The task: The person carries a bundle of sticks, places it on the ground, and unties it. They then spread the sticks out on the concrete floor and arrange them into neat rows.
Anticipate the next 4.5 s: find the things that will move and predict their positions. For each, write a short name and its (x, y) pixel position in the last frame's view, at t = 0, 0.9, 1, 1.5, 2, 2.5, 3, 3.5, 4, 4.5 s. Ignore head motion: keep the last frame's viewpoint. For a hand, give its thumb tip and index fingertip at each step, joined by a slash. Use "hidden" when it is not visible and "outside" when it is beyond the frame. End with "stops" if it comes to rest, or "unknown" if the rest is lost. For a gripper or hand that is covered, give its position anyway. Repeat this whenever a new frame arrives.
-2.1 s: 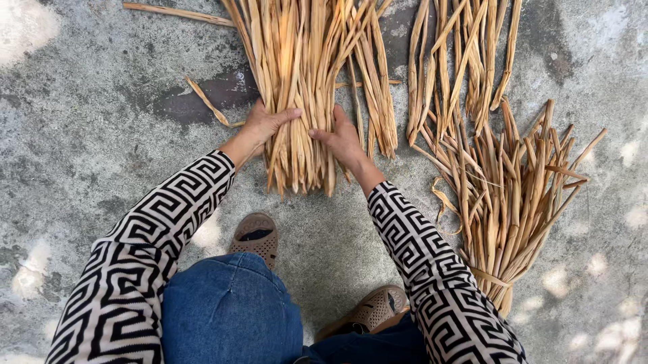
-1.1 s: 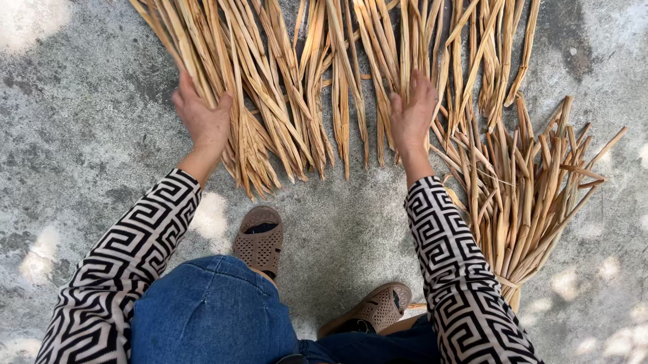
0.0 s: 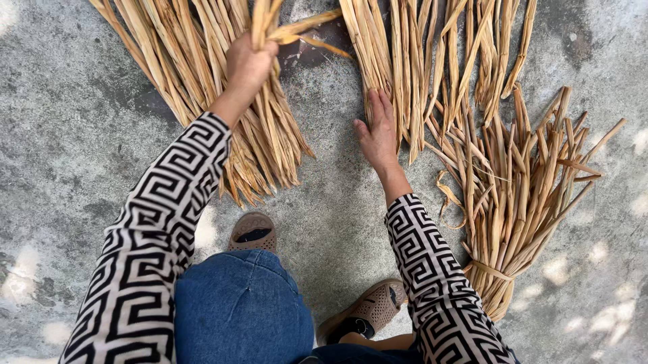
loose bunch of dried stalks: (243, 81) (348, 80) (354, 83) (380, 98) (366, 103) (349, 109) (328, 109) (323, 79) (300, 93) (287, 93)
left hand: (273, 47)/(272, 43) (366, 36)/(362, 21) (368, 46)/(360, 12) (322, 125)/(332, 128) (334, 123)/(352, 122) (345, 135)/(349, 146) (347, 104)/(347, 82) (297, 38)/(267, 14) (309, 134)/(313, 96) (296, 140)/(301, 108)
right hand: (355, 122)/(374, 88) (334, 124)/(348, 85) (330, 118)/(337, 92) (371, 117)/(367, 112) (348, 130)/(347, 120) (321, 173)/(347, 134) (310, 169)/(331, 133) (322, 124)/(349, 84) (334, 143)/(344, 121) (347, 121)/(367, 91)

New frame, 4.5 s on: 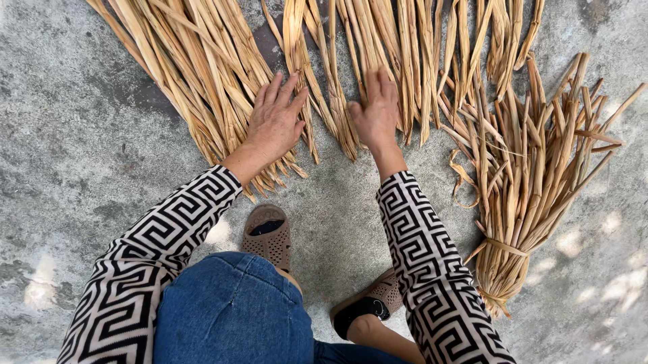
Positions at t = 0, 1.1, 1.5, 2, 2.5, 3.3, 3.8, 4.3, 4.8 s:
loose bunch of dried stalks: (289, 76) (243, 91) (238, 93) (212, 99) (207, 108) (204, 106) (202, 107) (217, 105) (209, 110)
left hand: (302, 125)/(304, 91) (196, 96)/(156, 81) (239, 108)/(225, 105) (188, 114)/(177, 104) (145, 125)/(108, 118) (193, 114)/(161, 83) (239, 103)/(222, 65) (187, 43)/(178, 39) (130, 33)/(133, 65)
right hand: (353, 102)/(372, 69) (308, 143)/(316, 106) (267, 152)/(288, 109) (290, 149)/(286, 137) (284, 173)/(289, 139) (293, 186)/(290, 166) (295, 187)/(290, 168) (297, 188)/(290, 170) (299, 185)/(295, 170)

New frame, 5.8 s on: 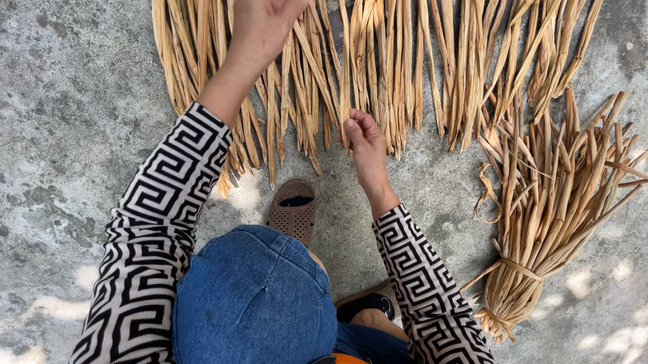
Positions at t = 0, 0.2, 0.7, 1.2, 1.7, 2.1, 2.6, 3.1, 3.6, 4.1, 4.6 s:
loose bunch of dried stalks: (278, 81) (282, 83) (268, 88) (271, 86) (253, 86) (237, 93) stops
left hand: (297, 10)/(282, 27) (290, 75)/(270, 45) (308, 122)/(301, 96) (274, 93)/(260, 60) (211, 68)/(190, 54) (174, 64)/(139, 44) (205, 74)/(153, 45) (246, 116)/(225, 81) (215, 103)/(194, 82) (160, 94)/(109, 58) (186, 93)/(149, 61)
right hand: (349, 121)/(345, 111) (349, 131)/(351, 116) (339, 149)/(344, 129) (327, 157)/(330, 130) (331, 167)/(326, 152) (328, 169)/(324, 155) (326, 171)/(323, 158) (323, 172)/(319, 158) stops

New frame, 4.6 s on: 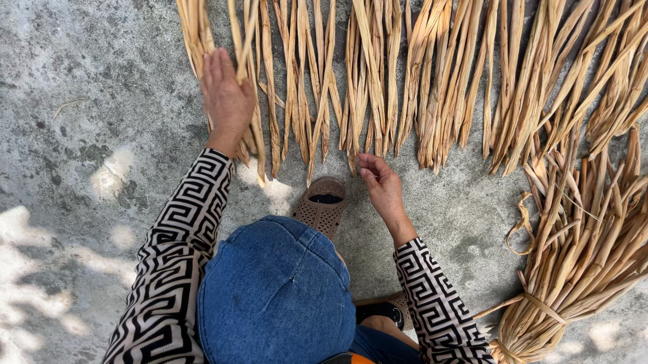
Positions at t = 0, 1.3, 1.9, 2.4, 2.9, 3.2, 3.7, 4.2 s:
loose bunch of dried stalks: (294, 81) (281, 80) (280, 85) (287, 78) (292, 78) (298, 78) stops
left hand: (248, 73)/(222, 39) (195, 84)/(183, 71) (224, 93)/(209, 73) (299, 129)/(298, 97) (316, 93)/(317, 70) (340, 73)/(354, 68) (323, 56)/(328, 43) (316, 85)/(309, 77)
right hand: (362, 171)/(359, 157) (357, 174)/(354, 160) (356, 173)/(354, 161) (354, 175)/(351, 161) (353, 181)/(350, 166) (354, 184)/(352, 169) stops

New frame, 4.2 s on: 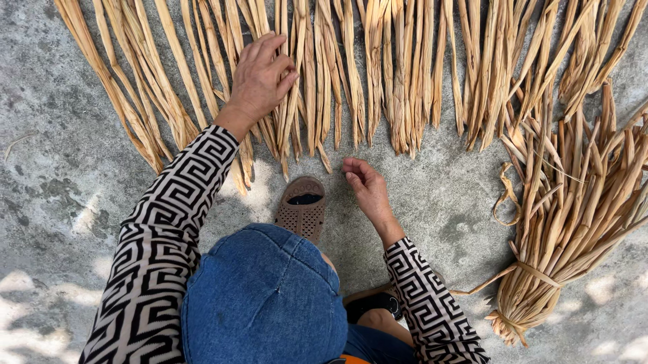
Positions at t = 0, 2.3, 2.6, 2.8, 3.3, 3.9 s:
loose bunch of dried stalks: (278, 76) (287, 67) (283, 66) (287, 67) (297, 78) (317, 77)
left hand: (297, 77)/(289, 70) outside outside outside (338, 27)/outside (365, 43)/(385, 11)
right hand: (349, 174)/(345, 161) (351, 182)/(348, 170) (349, 181)/(347, 168) (350, 181)/(346, 168) (350, 183)/(348, 169) (355, 189)/(352, 177)

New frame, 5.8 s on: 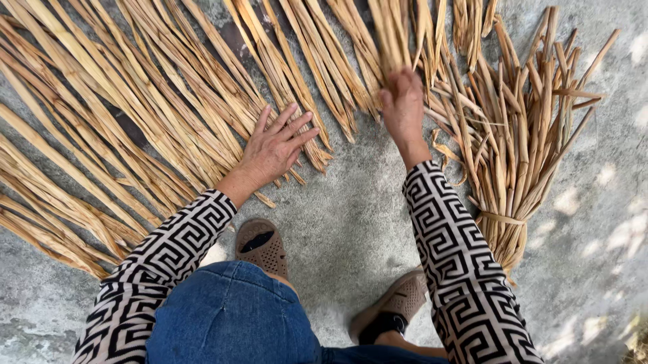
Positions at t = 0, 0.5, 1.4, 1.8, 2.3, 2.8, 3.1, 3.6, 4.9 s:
loose bunch of dried stalks: (213, 101) (220, 120) stops
tied bundle of dried stalks: (509, 152) (509, 152) (500, 150) (498, 152) (567, 154) (624, 178) (613, 151) (632, 195) outside
left hand: (301, 155)/(317, 133) (289, 149)/(307, 131) outside/(459, 329) (356, 310)/(363, 265) (356, 316)/(367, 269) (375, 304)/(385, 261) (482, 301)/(475, 249) (598, 265)/(625, 141) (647, 142)/outside
right hand: (382, 87)/(388, 74) (504, 113)/(519, 94) (486, 145)/(527, 114) (493, 147)/(524, 121) (595, 132)/(585, 119) outside outside outside outside

